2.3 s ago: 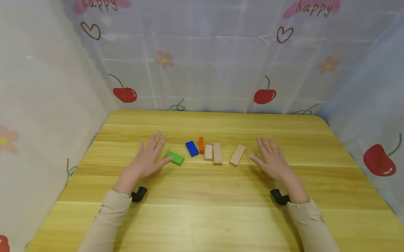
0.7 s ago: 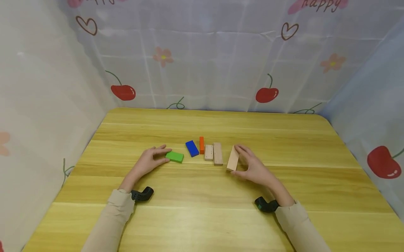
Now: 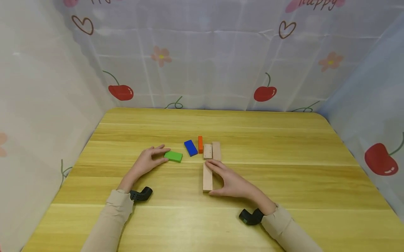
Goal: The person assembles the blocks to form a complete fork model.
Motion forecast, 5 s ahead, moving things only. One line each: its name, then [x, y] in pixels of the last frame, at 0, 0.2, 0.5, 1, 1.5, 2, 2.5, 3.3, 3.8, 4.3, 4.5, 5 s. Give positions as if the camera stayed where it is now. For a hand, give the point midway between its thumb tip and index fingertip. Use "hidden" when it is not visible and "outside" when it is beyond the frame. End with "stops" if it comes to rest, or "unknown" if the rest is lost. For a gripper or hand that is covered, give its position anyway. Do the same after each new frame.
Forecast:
long plain wooden block: [217, 152] [217, 152] [217, 152] [217, 152] [217, 152] [217, 152] [216, 153] [211, 152] [215, 153] [214, 156] [211, 158] [206, 160]
left hand: [171, 154] [171, 154] [171, 154] [171, 155] [172, 152] [198, 175] [205, 186] unknown

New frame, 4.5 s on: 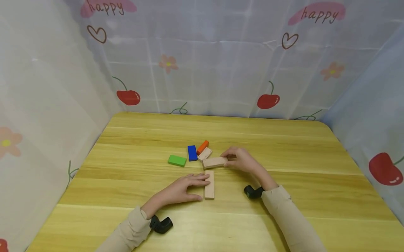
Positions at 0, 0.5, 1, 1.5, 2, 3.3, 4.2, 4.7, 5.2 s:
left hand: [208, 191] [208, 191] [208, 190] [208, 190] [208, 188] [210, 186] [208, 177] [209, 176] unknown
right hand: [224, 161] [218, 163] [216, 160] [216, 161] [219, 165] [218, 164] [215, 147] stops

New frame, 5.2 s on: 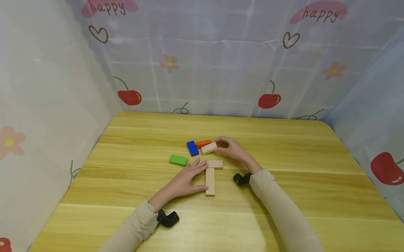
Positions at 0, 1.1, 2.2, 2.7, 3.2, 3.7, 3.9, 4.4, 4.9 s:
short speckled wooden block: [209, 148] [230, 151] [220, 201] [220, 202] [221, 201] [220, 207] [219, 206] [215, 205] [211, 204]
right hand: [215, 146] [236, 146] [225, 193] [225, 194] [224, 201] [224, 206] [224, 204] [220, 203] [217, 204]

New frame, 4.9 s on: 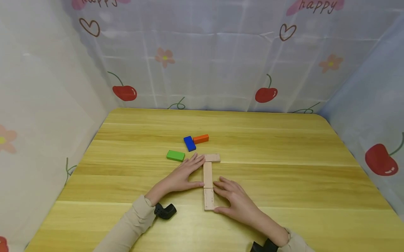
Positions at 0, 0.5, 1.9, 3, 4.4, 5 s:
orange block: [201, 139] [201, 139] [203, 140] [221, 145] [220, 149] [220, 149]
right hand: [214, 199] [217, 196] [209, 140] [224, 138] [197, 139] [193, 143]

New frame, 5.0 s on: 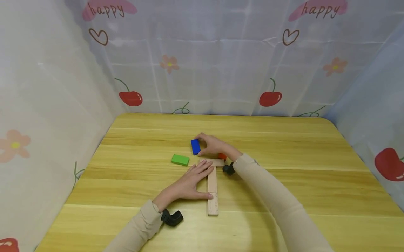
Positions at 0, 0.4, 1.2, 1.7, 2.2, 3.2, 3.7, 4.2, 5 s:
blue block: [196, 147] [202, 144] [212, 148] [211, 151] stops
green block: [181, 160] [181, 160] [181, 160] [181, 160] [181, 160] [181, 160] [177, 157] [187, 150] [199, 152]
right hand: [197, 147] [203, 144] [214, 147] [214, 149] [215, 147] [215, 184] unknown

